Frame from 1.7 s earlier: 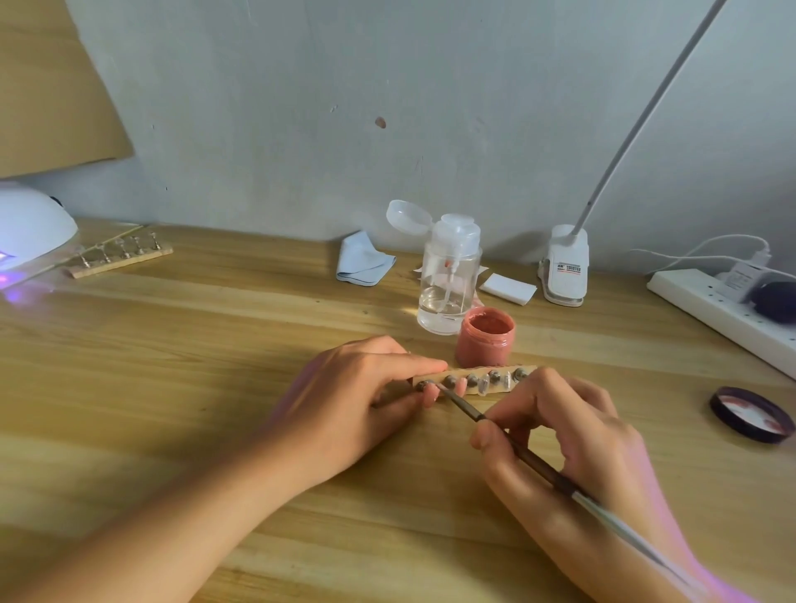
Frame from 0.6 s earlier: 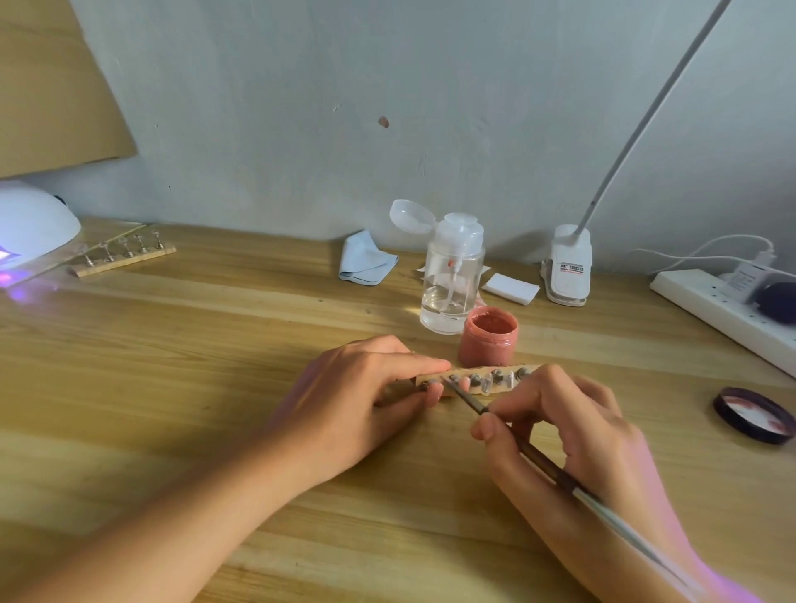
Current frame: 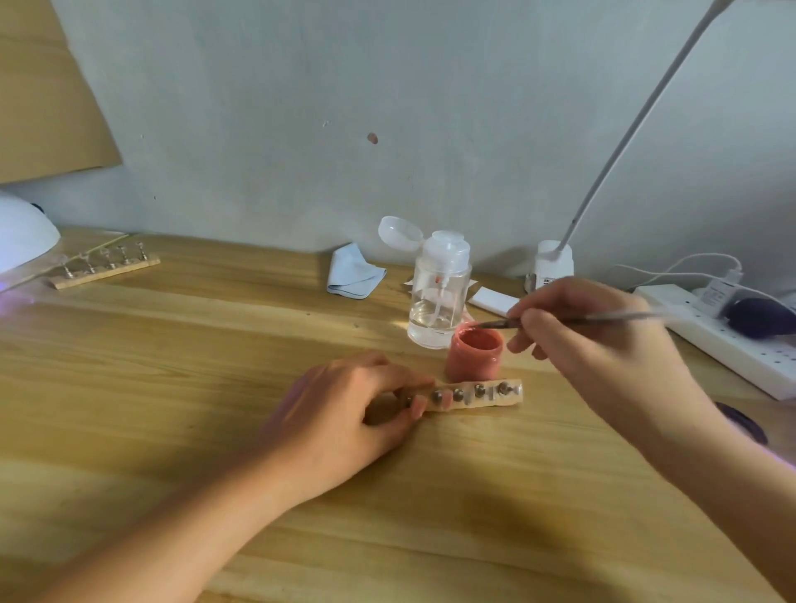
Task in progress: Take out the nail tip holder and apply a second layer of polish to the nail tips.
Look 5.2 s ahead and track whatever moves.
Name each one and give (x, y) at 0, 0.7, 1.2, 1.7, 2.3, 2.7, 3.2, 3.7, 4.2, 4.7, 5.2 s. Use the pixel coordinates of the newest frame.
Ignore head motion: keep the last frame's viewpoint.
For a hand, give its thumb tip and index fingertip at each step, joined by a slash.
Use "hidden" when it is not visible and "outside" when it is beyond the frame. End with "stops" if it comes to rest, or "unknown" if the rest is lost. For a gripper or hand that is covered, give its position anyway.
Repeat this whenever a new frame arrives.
thin nail brush with clear handle: (582, 321) (609, 382) (573, 480) (589, 481) (616, 485) (609, 484) (606, 346) (579, 302) (583, 482) stops
left hand: (423, 409)/(441, 380) (422, 404)/(440, 381) (425, 404)/(440, 379) (422, 408)/(439, 381) (422, 407)/(439, 382) (417, 413)/(437, 384) (417, 401)/(436, 378) (419, 402)/(435, 383) (421, 403)/(424, 387) stops
right hand: (522, 316)/(508, 319) (541, 353)/(529, 347) (492, 449)/(493, 435) (505, 435)/(518, 434) (536, 440)/(539, 427) (538, 448)/(536, 433) (553, 337)/(538, 333) (534, 309)/(540, 316) (505, 438)/(512, 435) stops

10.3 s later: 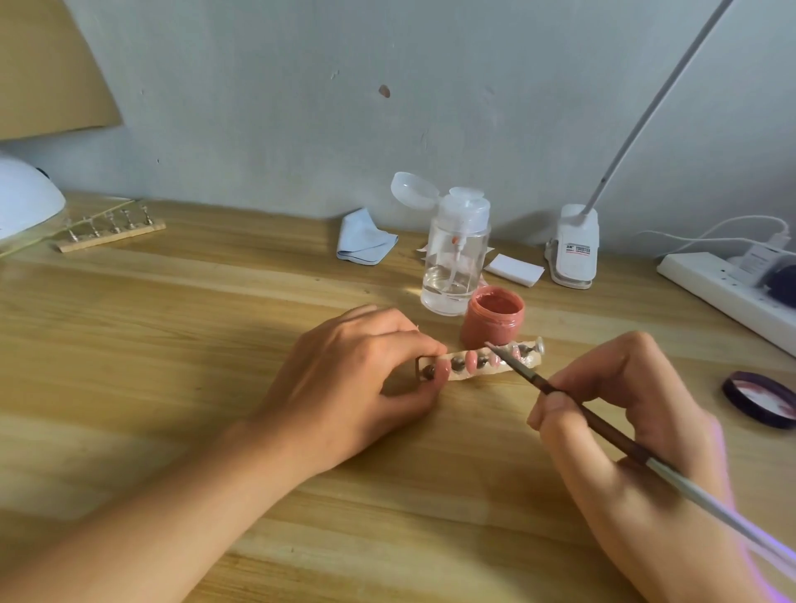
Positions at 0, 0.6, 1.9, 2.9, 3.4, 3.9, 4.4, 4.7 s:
thin nail brush with clear handle: hidden (609, 416) (632, 430) (610, 445) (651, 378) (597, 268) (632, 410) (617, 409)

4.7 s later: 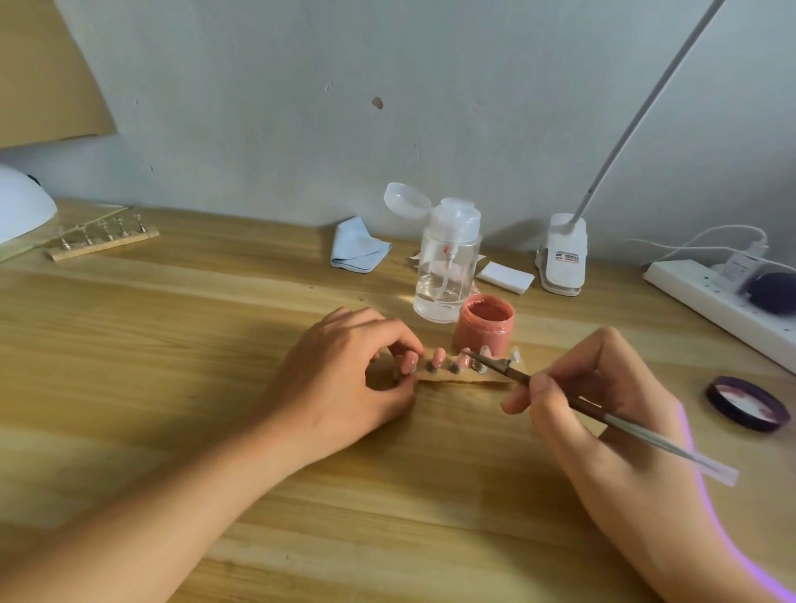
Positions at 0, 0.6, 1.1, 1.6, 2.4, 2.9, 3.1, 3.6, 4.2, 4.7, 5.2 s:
thin nail brush with clear handle: (602, 415) (608, 421) (589, 444) (592, 456) (586, 457) (604, 438) (601, 442) (605, 437) (603, 446) (580, 450) (624, 374)
right hand: (537, 384)/(551, 397) (543, 392)/(554, 397) (516, 412)/(527, 407) (522, 426)/(533, 413) (520, 423)/(531, 416) (534, 410)/(553, 400) (530, 411)/(546, 405) (536, 409)/(553, 402) (539, 420)/(552, 414) (511, 422)/(524, 417) (561, 339)/(578, 324)

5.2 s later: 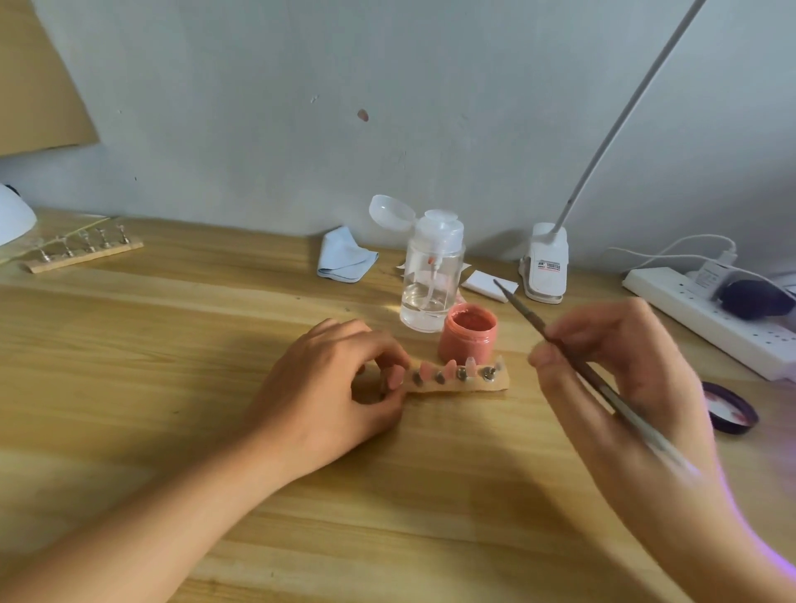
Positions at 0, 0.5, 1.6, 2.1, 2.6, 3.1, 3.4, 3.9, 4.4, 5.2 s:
thin nail brush with clear handle: (598, 383) (535, 302) (602, 447) (596, 445) (591, 458) (601, 489) (588, 480) (593, 487) (599, 485) (607, 478)
right hand: (539, 349)/(555, 335) (499, 302)/(500, 312) (520, 404)/(534, 404) (520, 407)/(530, 405) (516, 425)/(522, 412) (529, 439)/(536, 425) (526, 429)/(530, 417) (528, 438)/(536, 428) (534, 435)/(544, 428) (532, 430)/(543, 427)

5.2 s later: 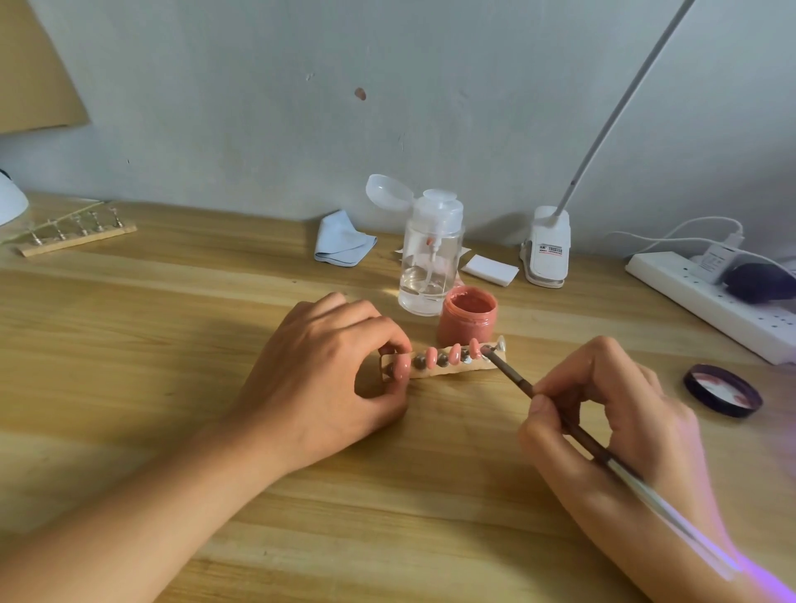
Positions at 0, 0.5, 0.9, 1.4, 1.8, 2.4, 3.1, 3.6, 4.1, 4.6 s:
thin nail brush with clear handle: (607, 458) (603, 440) (613, 423) (621, 432) (640, 426) (620, 412) (623, 421) (615, 417) (625, 424) (627, 430)
left hand: (406, 365)/(406, 361) (407, 367)/(407, 363) (403, 375)/(403, 371) (404, 376)/(401, 370) (401, 376)/(394, 368) (401, 379)/(387, 371) (402, 379)/(388, 371) (404, 380)/(389, 372) (404, 381)/(387, 373) (395, 379)/(391, 367)
right hand: (531, 411)/(542, 407) (534, 395)/(541, 393) (539, 389)/(553, 385) (542, 394)/(557, 388) (561, 378)/(580, 367) (545, 365)/(563, 368) (545, 372)/(565, 373) (545, 381)/(559, 382) (544, 374)/(563, 382) (551, 387)/(565, 383)

